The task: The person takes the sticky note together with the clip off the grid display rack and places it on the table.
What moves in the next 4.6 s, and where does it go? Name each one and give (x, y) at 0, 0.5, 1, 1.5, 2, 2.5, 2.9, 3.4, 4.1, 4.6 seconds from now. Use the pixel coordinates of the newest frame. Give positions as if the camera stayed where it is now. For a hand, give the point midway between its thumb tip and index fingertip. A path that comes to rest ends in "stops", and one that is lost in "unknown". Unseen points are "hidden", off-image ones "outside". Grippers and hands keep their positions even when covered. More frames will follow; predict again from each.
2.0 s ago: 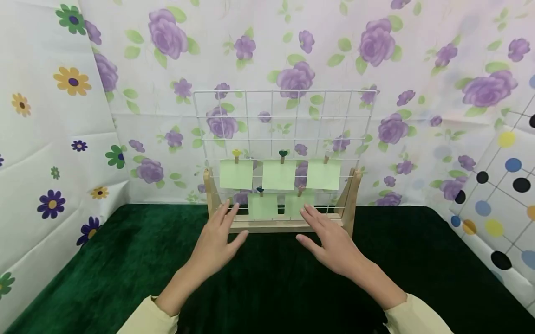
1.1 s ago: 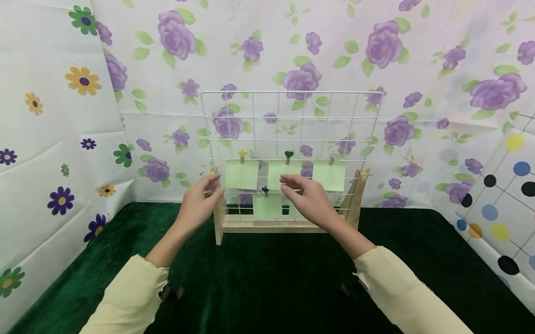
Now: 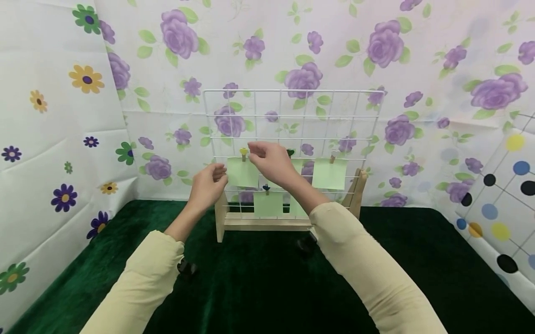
light green sticky note: (242, 173) (242, 173) (245, 174) (245, 174) (245, 174) (243, 176) (241, 185) (244, 206) (218, 236) (202, 249)
wooden clip with yellow heart: (243, 154) (243, 154) (243, 154) (243, 155) (244, 149) (251, 151) (259, 163) (277, 189) (323, 218) (350, 236)
left hand: (224, 170) (228, 172) (230, 171) (230, 169) (229, 169) (227, 173) (224, 180) (227, 203) (204, 228) (188, 240)
right hand: (245, 149) (241, 146) (239, 149) (238, 154) (238, 148) (246, 147) (254, 162) (272, 186) (316, 213) (343, 229)

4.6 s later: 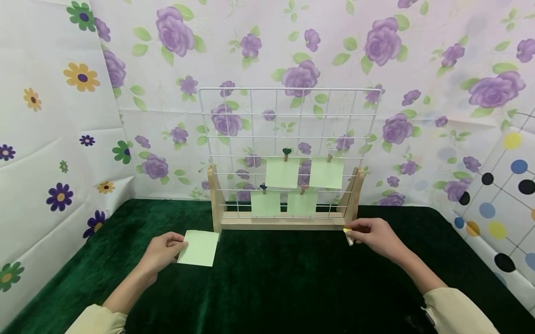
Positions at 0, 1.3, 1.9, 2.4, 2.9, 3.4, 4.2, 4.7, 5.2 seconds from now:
light green sticky note: (198, 249) (187, 257) (189, 258) (182, 259) stops
wooden clip with yellow heart: (348, 236) (370, 250) (370, 250) (371, 251) (371, 251) (371, 251) (371, 251) hidden hidden
left hand: (184, 239) (173, 250) (174, 250) (171, 246) (183, 235) (197, 228) (237, 215) (248, 201) (253, 187)
right hand: (340, 228) (360, 243) (363, 241) (365, 233) (362, 227) (351, 219) (330, 208) (315, 193) (305, 178)

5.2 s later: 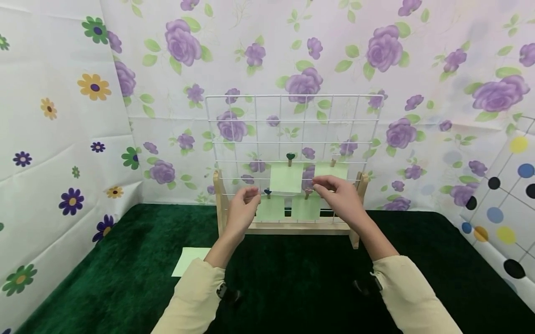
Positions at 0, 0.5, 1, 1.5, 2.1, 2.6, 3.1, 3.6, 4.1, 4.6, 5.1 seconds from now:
light green sticky note: (286, 177) (286, 177) (286, 177) (286, 177) (287, 178) (286, 178) (286, 178) (286, 179) (282, 182) (274, 193) (268, 208)
wooden clip with green heart: (290, 159) (290, 159) (290, 159) (289, 157) (288, 157) (289, 157) (289, 157) (286, 155) (286, 156) (299, 173) (313, 186)
left hand: (257, 191) (263, 183) (267, 178) (271, 176) (271, 176) (270, 175) (270, 175) (270, 176) (265, 181) (257, 190) (251, 205)
right hand: (308, 182) (302, 167) (292, 155) (285, 153) (281, 156) (282, 156) (282, 157) (281, 155) (280, 154) (293, 171) (307, 184)

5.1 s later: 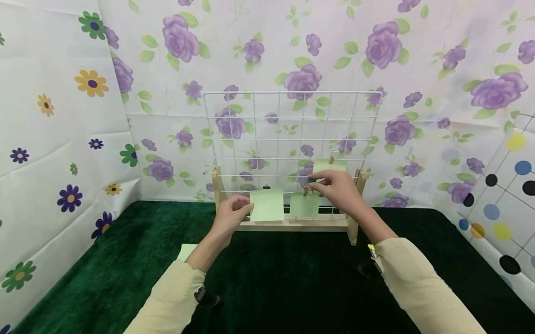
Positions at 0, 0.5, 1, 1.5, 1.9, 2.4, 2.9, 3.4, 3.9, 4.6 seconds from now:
light green sticky note: (267, 205) (252, 223) (238, 238) (233, 250) (230, 253) (227, 254) stops
wooden clip with green heart: (311, 184) (333, 199) (355, 218) (375, 238) (382, 245) (384, 249) (384, 250) stops
left hand: (250, 202) (236, 220) (222, 235) (217, 244) (213, 249) (209, 250) (207, 250) (206, 244) (207, 237) (223, 218)
right hand: (305, 181) (327, 197) (348, 213) (365, 231) (373, 238) (374, 243) (373, 245) (374, 240) (375, 231) (369, 204)

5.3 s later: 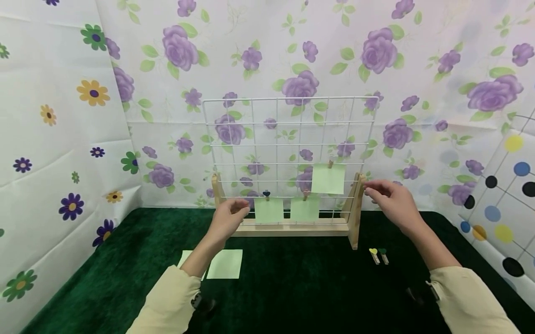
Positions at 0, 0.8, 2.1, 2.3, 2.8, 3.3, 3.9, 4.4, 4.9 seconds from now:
left hand: (247, 205) (274, 192) (307, 180) (309, 179) (310, 174) (311, 175) (311, 176) (312, 177) (306, 186)
right hand: (360, 186) (346, 170) (325, 154) (324, 154) (323, 158) (323, 160) (327, 153) (327, 152) (328, 164)

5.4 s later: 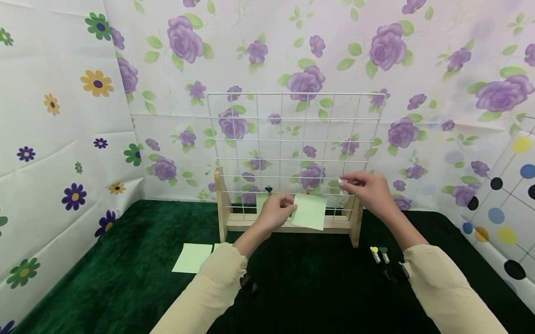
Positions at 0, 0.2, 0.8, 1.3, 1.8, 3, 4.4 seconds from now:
light green sticky note: (308, 212) (303, 224) (286, 237) (273, 244) (265, 249) (257, 258) (258, 260)
wooden clip with white heart: (342, 186) (344, 192) (358, 209) (371, 220) (387, 238) (394, 254) (394, 255)
left hand: (292, 205) (286, 216) (270, 230) (257, 238) (250, 243) (242, 251) (233, 238)
right hand: (335, 182) (338, 188) (351, 203) (363, 213) (376, 231) (384, 246) (366, 225)

